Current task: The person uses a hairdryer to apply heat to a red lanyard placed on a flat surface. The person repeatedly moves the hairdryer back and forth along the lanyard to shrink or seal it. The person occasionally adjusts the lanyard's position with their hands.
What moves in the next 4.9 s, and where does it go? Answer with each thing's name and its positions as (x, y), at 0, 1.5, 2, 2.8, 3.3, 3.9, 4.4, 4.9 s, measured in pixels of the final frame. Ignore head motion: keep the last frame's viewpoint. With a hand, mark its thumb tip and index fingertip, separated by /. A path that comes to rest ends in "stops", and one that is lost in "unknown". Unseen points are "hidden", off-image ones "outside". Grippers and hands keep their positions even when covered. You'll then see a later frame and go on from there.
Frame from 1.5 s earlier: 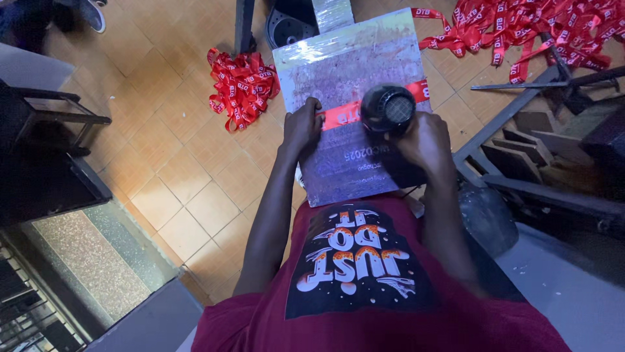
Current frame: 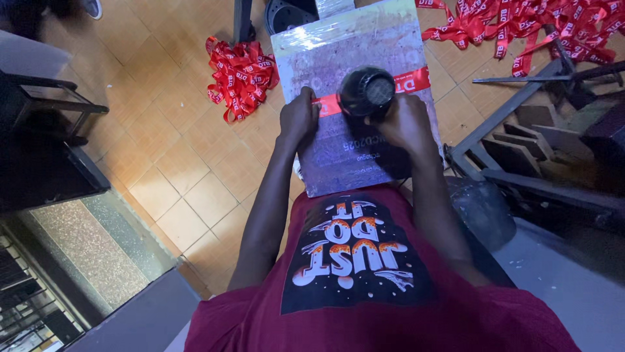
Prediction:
black hairdryer: (367, 93) (380, 96) (383, 89) (379, 91) (394, 94) (388, 91) (381, 89) (384, 88)
red DTB lanyard: (331, 104) (339, 103) (342, 104) (340, 104) (352, 101) (346, 104) (343, 104) (342, 102)
right hand: (368, 123)/(384, 110) (380, 122)/(396, 112) (379, 120)/(401, 107) (374, 117)/(393, 103) (390, 117)/(411, 112) (399, 116)/(405, 112) (374, 117)/(397, 110) (374, 115)/(396, 109)

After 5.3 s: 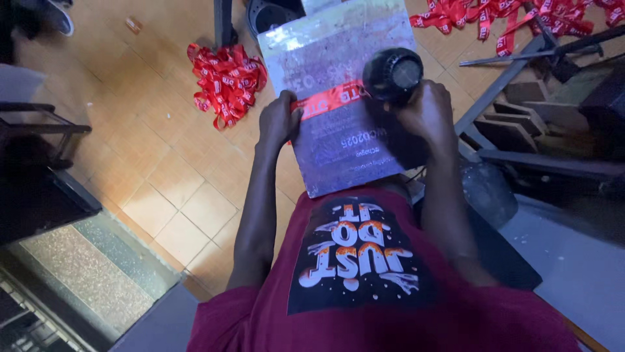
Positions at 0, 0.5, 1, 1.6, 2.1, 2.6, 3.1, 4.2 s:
black hairdryer: (393, 75) (393, 78) (377, 90) (393, 77) (387, 77) (382, 87) (363, 86) (399, 72)
red DTB lanyard: (348, 94) (349, 93) (337, 96) (347, 95) (344, 94) (342, 95) (324, 102) (350, 93)
left hand: (301, 110)/(294, 100) (315, 96)/(308, 91) (321, 99)/(309, 90) (318, 105)/(313, 95) (313, 105)/(306, 101) (316, 103)/(308, 100) (317, 102)/(309, 100) (308, 109)/(301, 103)
right hand: (387, 105)/(405, 95) (398, 104)/(408, 100) (376, 118)/(394, 105) (392, 107)/(409, 100) (384, 106)/(405, 97) (384, 114)/(401, 106) (369, 115)/(383, 101) (397, 106)/(416, 97)

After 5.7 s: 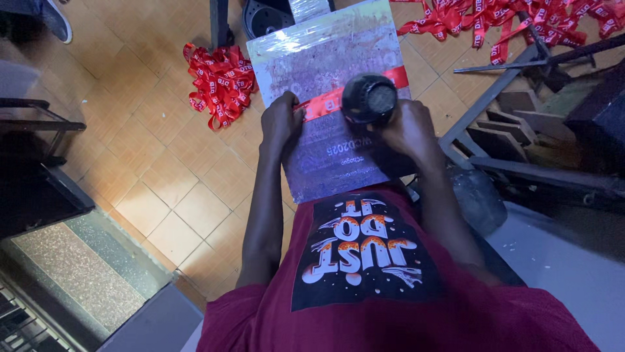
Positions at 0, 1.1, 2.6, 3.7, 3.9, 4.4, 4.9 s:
black hairdryer: (369, 100) (377, 86) (362, 99) (358, 128) (360, 132) stops
red DTB lanyard: (331, 102) (337, 102) (325, 105) (351, 96) (351, 95) (340, 96) (330, 101)
left hand: (303, 110)/(296, 103) (306, 107)/(302, 102) (308, 106)/(302, 102) (308, 104)/(303, 101) (310, 105)/(304, 103) (313, 100)/(308, 102) (317, 102)/(312, 84)
right hand: (369, 126)/(386, 118) (374, 115)/(393, 107) (365, 128)/(379, 114) (354, 156)/(356, 153) (354, 159)/(376, 161) (350, 74)/(350, 70) (328, 91)/(330, 96)

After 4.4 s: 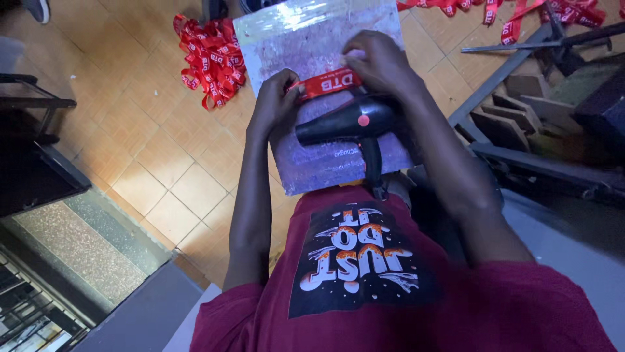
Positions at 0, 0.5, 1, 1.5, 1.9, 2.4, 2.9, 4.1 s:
black hairdryer: (358, 119) (358, 119) (358, 119) (358, 119) (358, 119) (358, 119) (364, 119) (306, 90)
red DTB lanyard: (332, 82) (320, 88) (313, 80) (329, 83) (331, 83) (331, 83) (337, 81) (348, 75)
left hand: (302, 86)/(297, 89) (307, 89)/(302, 68) (227, 91)/(226, 90) (252, 97)/(252, 98) (256, 95)/(254, 97) (257, 96)/(254, 97) (262, 96)/(258, 100) (257, 94)/(253, 96)
right hand: (343, 58)/(343, 54) (318, 77)/(320, 82) (379, 65)/(388, 62) (419, 53)/(416, 56) (410, 53)/(409, 56) (407, 85)/(406, 90) (362, 151)/(378, 149) (301, 125)/(315, 106)

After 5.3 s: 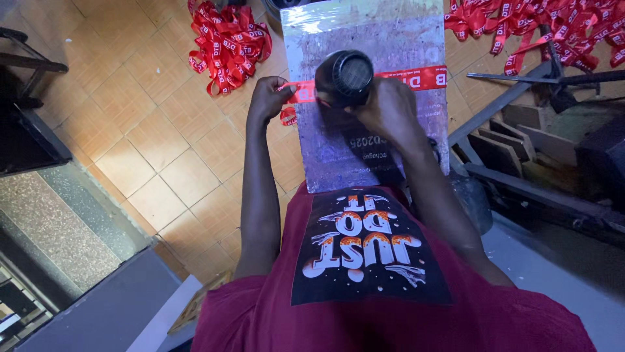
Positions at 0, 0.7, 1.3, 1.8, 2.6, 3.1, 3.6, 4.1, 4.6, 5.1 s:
black hairdryer: (344, 79) (366, 79) (377, 84) (395, 74) (348, 77) (383, 74) (381, 76) (396, 81) (402, 71) (382, 82)
red DTB lanyard: (383, 80) (326, 89) (332, 92) (350, 88) (387, 78) (342, 87) (340, 88) (354, 93) (361, 91) (344, 93)
left hand: (296, 89)/(291, 90) (298, 86)/(291, 86) (307, 94)/(300, 91) (315, 88)/(307, 81) (311, 79)/(307, 81) (321, 92)/(308, 80) (328, 91)/(319, 76) (312, 99)/(306, 91) (335, 96)/(327, 84) (336, 94)/(327, 82)
right hand: (352, 107)/(365, 97) (367, 111)/(385, 102) (381, 112)/(394, 102) (404, 105)/(413, 95) (362, 102)/(373, 95) (391, 105)/(402, 95) (389, 108)/(402, 99) (404, 114)/(418, 104) (408, 108)/(423, 99) (394, 113)/(406, 104)

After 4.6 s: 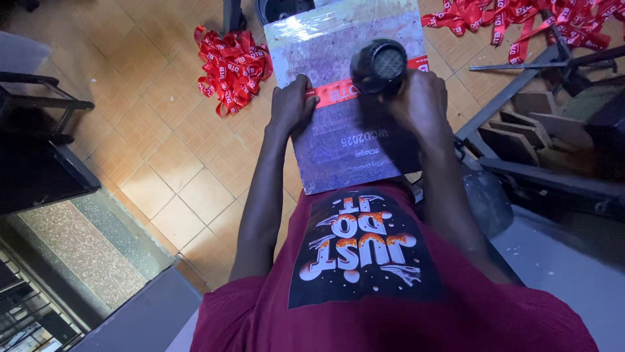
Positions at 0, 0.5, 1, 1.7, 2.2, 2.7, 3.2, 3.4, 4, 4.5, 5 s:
black hairdryer: (379, 67) (360, 79) (358, 80) (357, 81) (368, 77) (384, 76) (356, 84) (353, 79) (348, 84) (355, 85) (363, 86)
red DTB lanyard: (342, 91) (326, 94) (323, 94) (321, 95) (330, 93) (345, 89) (320, 99) (322, 97) (317, 97) (322, 96) (327, 94)
left hand: (318, 98)/(309, 87) (318, 96)/(308, 86) (317, 97)/(308, 86) (315, 97)/(307, 87) (314, 100)/(308, 88) (335, 93)/(329, 82) (305, 104)/(298, 94) (310, 96)/(307, 85) (310, 95)/(302, 85) stops
right hand: (382, 100)/(396, 90) (367, 105)/(380, 96) (365, 109)/(378, 98) (363, 111)/(379, 98) (373, 108)/(387, 95) (387, 106)/(399, 98) (362, 114)/(377, 99) (359, 106)/(373, 95) (356, 109)/(367, 98) (361, 113)/(374, 102) (366, 112)/(383, 101)

